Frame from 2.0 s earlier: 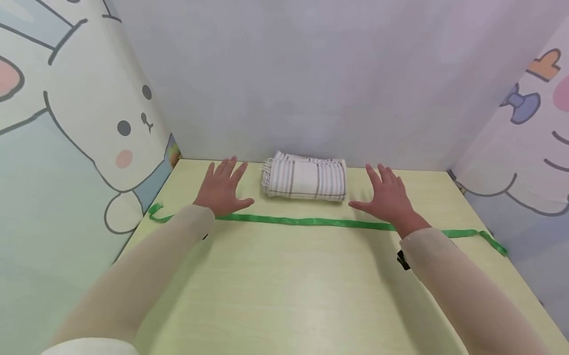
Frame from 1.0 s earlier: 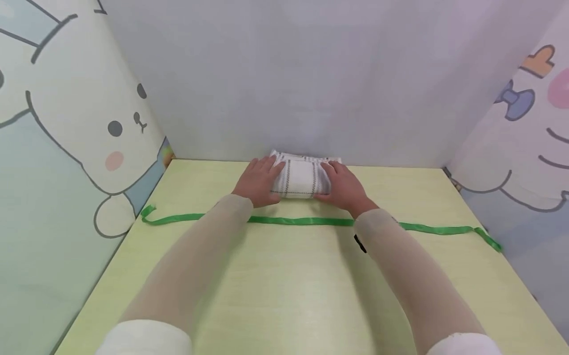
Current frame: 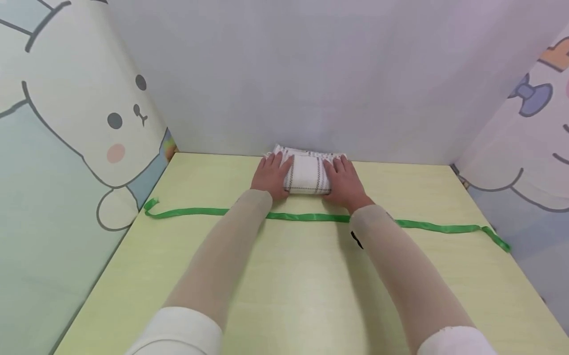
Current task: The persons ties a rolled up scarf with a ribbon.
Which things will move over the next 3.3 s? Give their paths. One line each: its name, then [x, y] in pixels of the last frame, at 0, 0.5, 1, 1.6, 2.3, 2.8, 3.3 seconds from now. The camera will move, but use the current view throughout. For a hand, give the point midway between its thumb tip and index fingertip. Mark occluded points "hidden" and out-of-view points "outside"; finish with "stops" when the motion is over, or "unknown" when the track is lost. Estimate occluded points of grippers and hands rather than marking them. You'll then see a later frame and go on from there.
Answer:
rolled striped white scarf: [306, 173] [305, 172] [305, 174] [305, 172] [306, 159] [302, 150] [308, 151]
left hand: [290, 174] [288, 174] [287, 172] [286, 170] [284, 157] [272, 149] [273, 149]
right hand: [326, 178] [324, 177] [324, 178] [325, 175] [327, 163] [324, 155] [335, 157]

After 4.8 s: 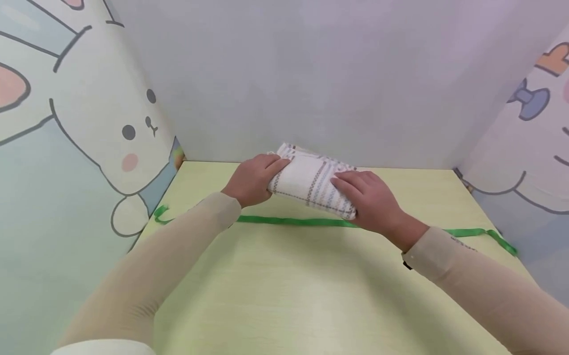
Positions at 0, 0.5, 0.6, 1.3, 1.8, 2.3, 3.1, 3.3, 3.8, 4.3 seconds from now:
rolled striped white scarf: [313, 181] [314, 182] [314, 182] [318, 182] [318, 194] [313, 198] [308, 206] [309, 209] [311, 211] [314, 215]
left hand: [280, 173] [280, 173] [279, 172] [275, 164] [278, 163] [283, 164] [287, 163] [289, 165] [297, 163] [308, 168]
right hand: [334, 193] [336, 194] [337, 192] [338, 192] [328, 206] [319, 220] [318, 236] [315, 243] [308, 244] [309, 248]

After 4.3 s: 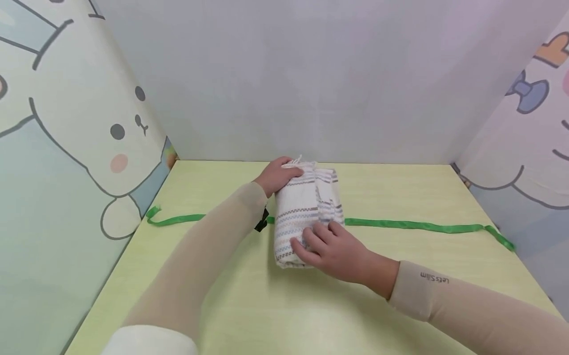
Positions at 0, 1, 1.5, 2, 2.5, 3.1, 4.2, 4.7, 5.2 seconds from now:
left hand: [302, 166] [305, 174] [305, 175] [302, 176] [297, 177] [276, 170] [268, 214] [269, 217] [266, 220]
right hand: [302, 249] [304, 252] [304, 252] [303, 256] [303, 263] [335, 211] [346, 210] [349, 216] [350, 220]

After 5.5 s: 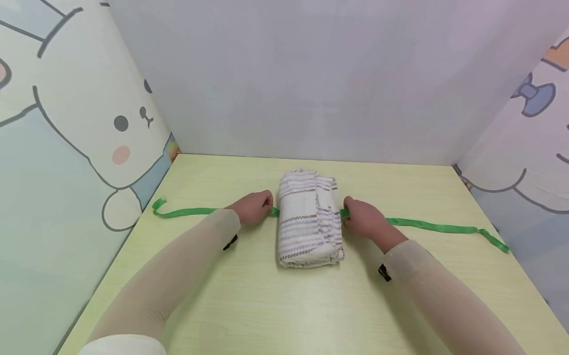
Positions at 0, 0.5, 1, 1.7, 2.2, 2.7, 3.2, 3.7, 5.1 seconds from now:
green ribbon: [344, 213] [344, 213] [344, 206] [344, 198] [339, 195] [335, 193] [329, 194] [329, 197] [341, 190]
left hand: [270, 209] [262, 209] [264, 203] [269, 194] [271, 195] [274, 188] [284, 188] [281, 203] [290, 197]
right hand: [349, 217] [352, 216] [356, 207] [350, 202] [342, 198] [336, 197] [331, 195] [336, 210] [343, 205]

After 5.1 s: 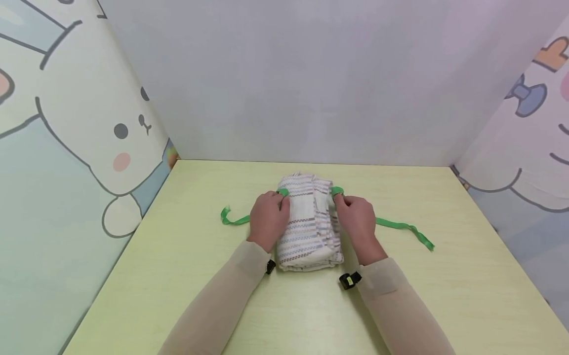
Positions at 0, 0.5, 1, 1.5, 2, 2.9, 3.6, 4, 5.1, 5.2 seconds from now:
green ribbon: [336, 191] [332, 194] [337, 193] [340, 200] [336, 197] [333, 192] [326, 191] [323, 193] [308, 188] [307, 188]
left hand: [287, 199] [284, 190] [278, 190] [272, 187] [272, 186] [274, 182] [282, 178] [286, 176] [309, 186] [310, 186]
right hand: [339, 206] [336, 190] [330, 194] [344, 187] [345, 185] [334, 183] [322, 188] [317, 187] [306, 198] [306, 198]

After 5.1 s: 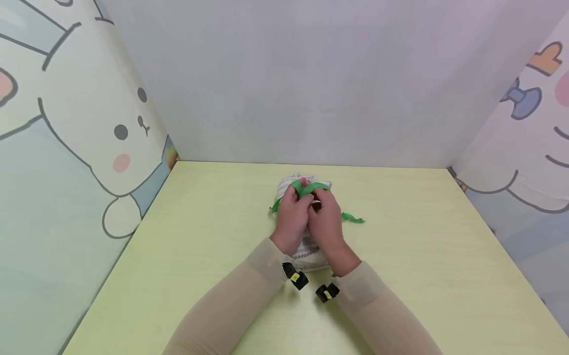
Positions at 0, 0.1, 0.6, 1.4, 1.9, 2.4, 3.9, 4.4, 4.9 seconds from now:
green ribbon: [309, 188] [308, 189] [307, 186] [306, 188] [309, 191] [311, 195] [307, 201] stops
left hand: [310, 186] [311, 187] [309, 190] [305, 188] [306, 193] [299, 192] [249, 183] [229, 185] [208, 191]
right hand: [306, 199] [306, 199] [305, 198] [310, 197] [318, 193] [328, 191] [366, 187] [381, 193] [394, 196]

